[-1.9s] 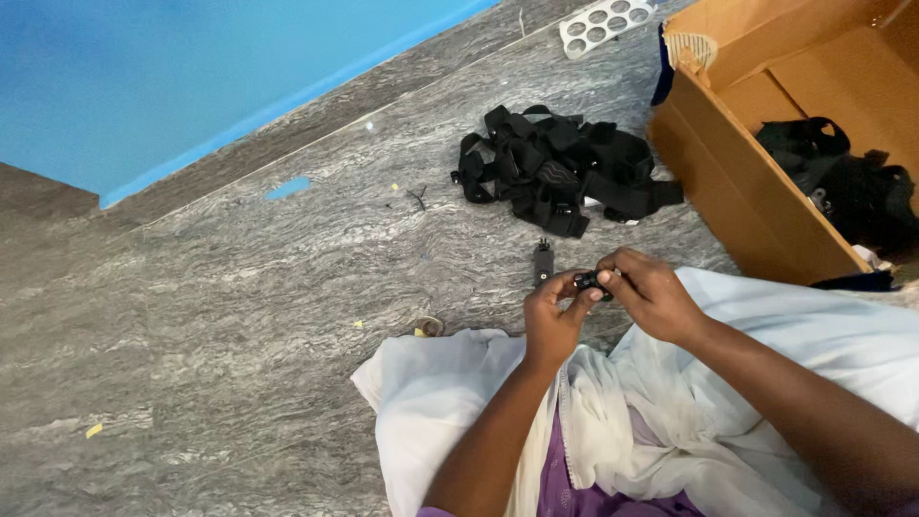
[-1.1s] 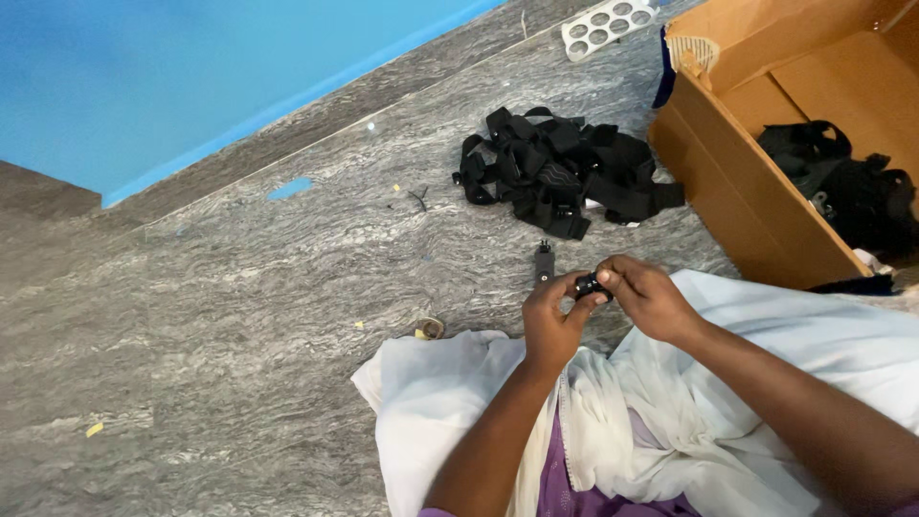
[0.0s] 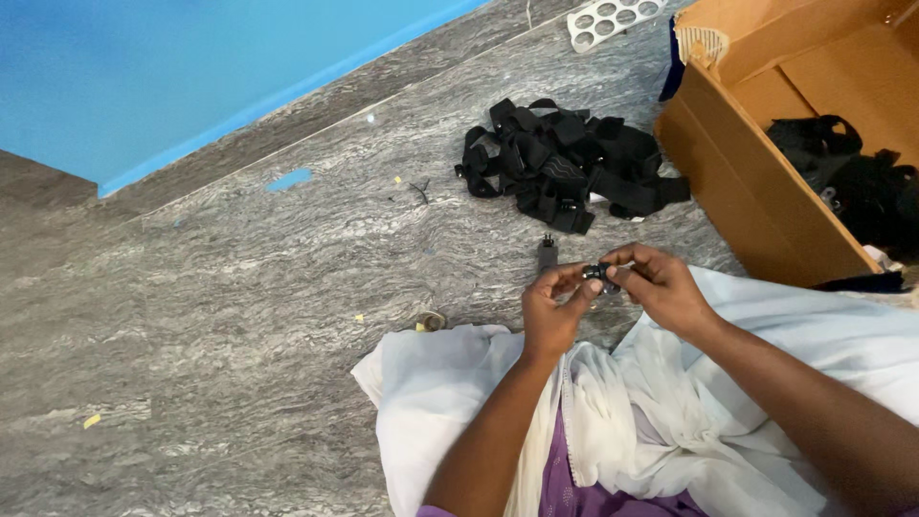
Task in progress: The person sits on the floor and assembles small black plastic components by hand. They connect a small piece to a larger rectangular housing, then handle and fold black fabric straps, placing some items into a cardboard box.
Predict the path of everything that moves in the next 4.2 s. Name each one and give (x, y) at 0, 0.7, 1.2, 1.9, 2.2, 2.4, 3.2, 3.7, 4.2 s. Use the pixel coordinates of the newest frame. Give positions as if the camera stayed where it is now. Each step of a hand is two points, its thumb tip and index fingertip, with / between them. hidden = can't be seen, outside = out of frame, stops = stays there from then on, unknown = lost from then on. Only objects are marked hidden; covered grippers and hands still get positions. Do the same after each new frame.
left hand: (597, 284)/(588, 268) (591, 281)/(578, 262) (592, 283)/(572, 253) (593, 283)/(587, 267) (591, 281)/(585, 265) (589, 279)/(585, 266) (584, 278)/(582, 266) (589, 277)/(585, 265) (603, 292)/(595, 270)

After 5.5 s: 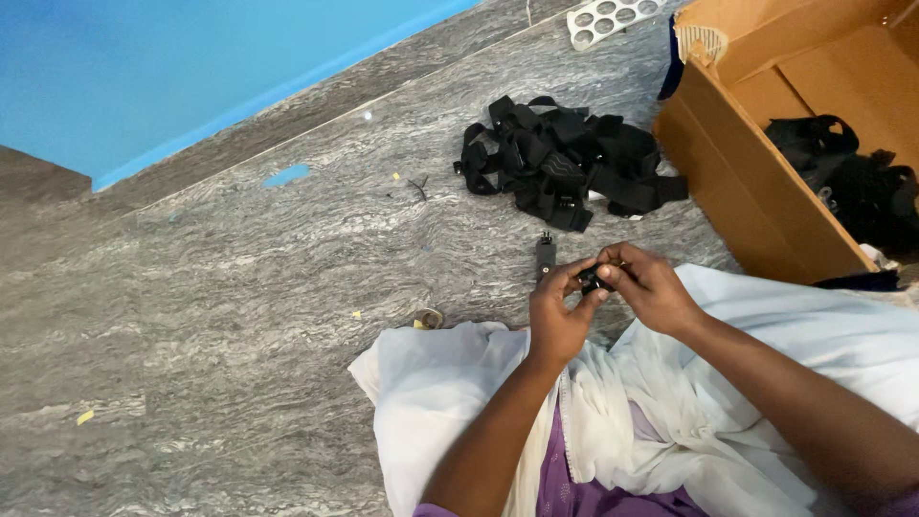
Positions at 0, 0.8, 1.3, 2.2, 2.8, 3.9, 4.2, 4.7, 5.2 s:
left hand: (605, 293)/(592, 259) (596, 277)/(588, 256) (590, 272)/(585, 263) (587, 270)/(583, 246) (574, 266)/(576, 256) (590, 266)/(588, 245) (599, 281)/(589, 244) (594, 274)/(589, 254) (569, 256)/(580, 264)
right hand: (603, 270)/(601, 264) (615, 264)/(610, 260) (614, 267)/(609, 264) (616, 261)/(602, 256) (605, 278)/(597, 259) (607, 273)/(602, 256) (611, 262)/(602, 255) (610, 262)/(595, 256) (592, 287)/(587, 267)

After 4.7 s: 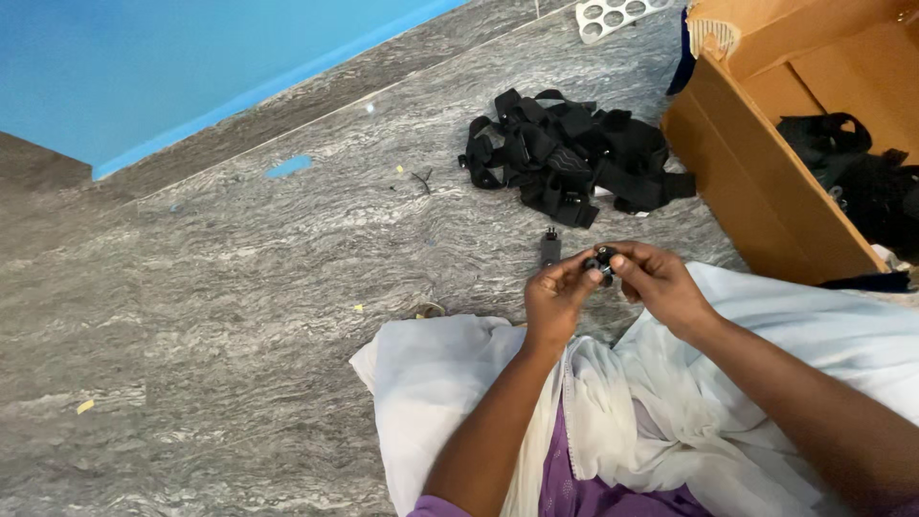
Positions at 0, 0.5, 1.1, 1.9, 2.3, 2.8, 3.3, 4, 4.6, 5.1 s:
small black plastic mount adapter: (602, 263) (591, 277) (617, 271) (712, 201) (838, 198) hidden hidden hidden hidden hidden
black rectangular clamp housing: (550, 250) (550, 250) (550, 250) (550, 250) (546, 253) (544, 263) (567, 252) (608, 307) (590, 301) (592, 298)
left hand: (599, 272)/(594, 252) (574, 253)/(585, 262) (613, 278)/(609, 248) (551, 252)/(560, 249) (553, 258)/(534, 236) (564, 294)/(537, 246) (561, 260)/(558, 236) (602, 312)/(609, 291) (592, 304)/(587, 272) (595, 308)/(591, 281)
right hand: (615, 261)/(600, 254) (596, 285)/(592, 265) (626, 251)/(620, 269) (723, 188)/(710, 186) (827, 213)/(820, 207) (826, 180)/(839, 168) (732, 217)/(737, 209) (637, 306)/(637, 274) (632, 330)/(638, 326) (643, 308)/(630, 339)

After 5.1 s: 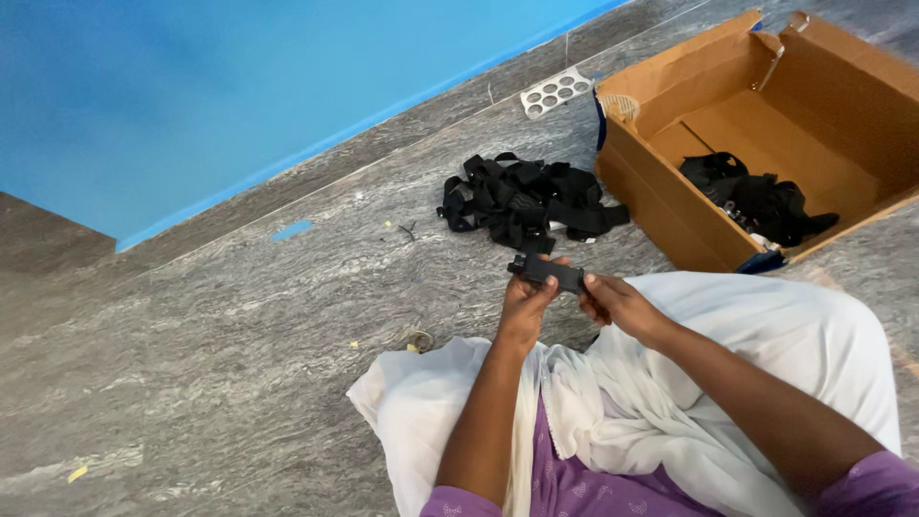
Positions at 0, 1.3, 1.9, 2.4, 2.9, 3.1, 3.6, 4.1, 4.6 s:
left hand: (554, 280)/(549, 261) (549, 268)/(541, 254) (545, 275)/(536, 254) (547, 266)/(548, 257) (542, 263)/(544, 257) stops
right hand: (591, 275)/(586, 304) (591, 263)/(588, 266) (583, 261)/(579, 273) (584, 268)/(583, 255) (585, 272)/(583, 262) (584, 264)/(583, 260) (581, 261)/(577, 266) (579, 268)/(579, 256) (583, 265)/(581, 253)

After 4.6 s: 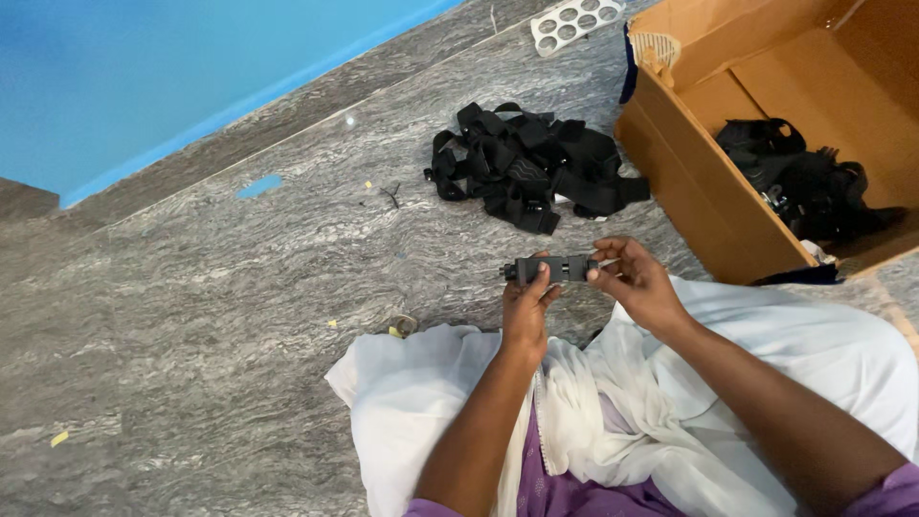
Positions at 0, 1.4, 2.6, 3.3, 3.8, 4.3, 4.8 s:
right hand: (599, 273)/(598, 255) (598, 273)/(596, 257) (600, 280)/(609, 245) (600, 279)/(610, 242) (600, 276)/(614, 233) (598, 276)/(604, 242) (602, 277)/(609, 243)

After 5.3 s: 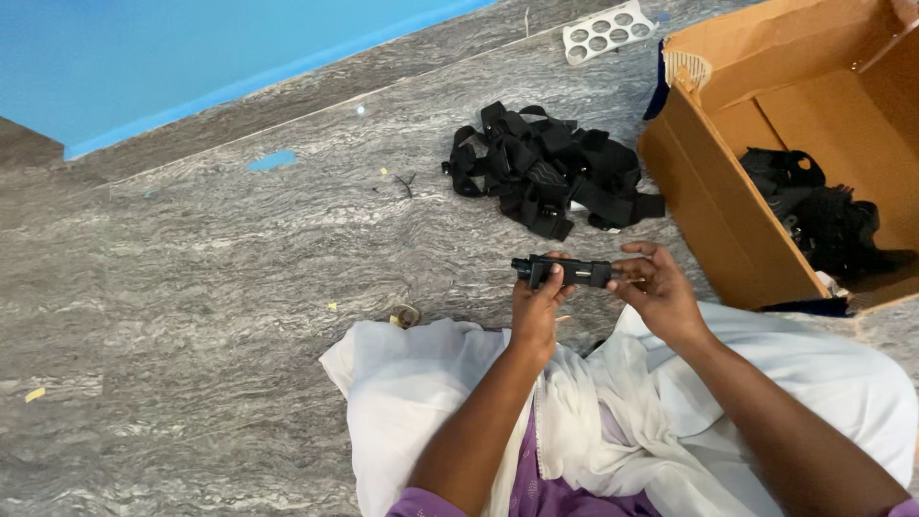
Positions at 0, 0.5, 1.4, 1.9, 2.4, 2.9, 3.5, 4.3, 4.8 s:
right hand: (615, 286)/(625, 252) (617, 285)/(623, 270) (616, 281)/(615, 280) (612, 293)/(619, 272) (614, 290)/(622, 271) (616, 282)/(622, 264) (616, 281)/(625, 247) (616, 280)/(624, 250) (617, 281)/(620, 253)

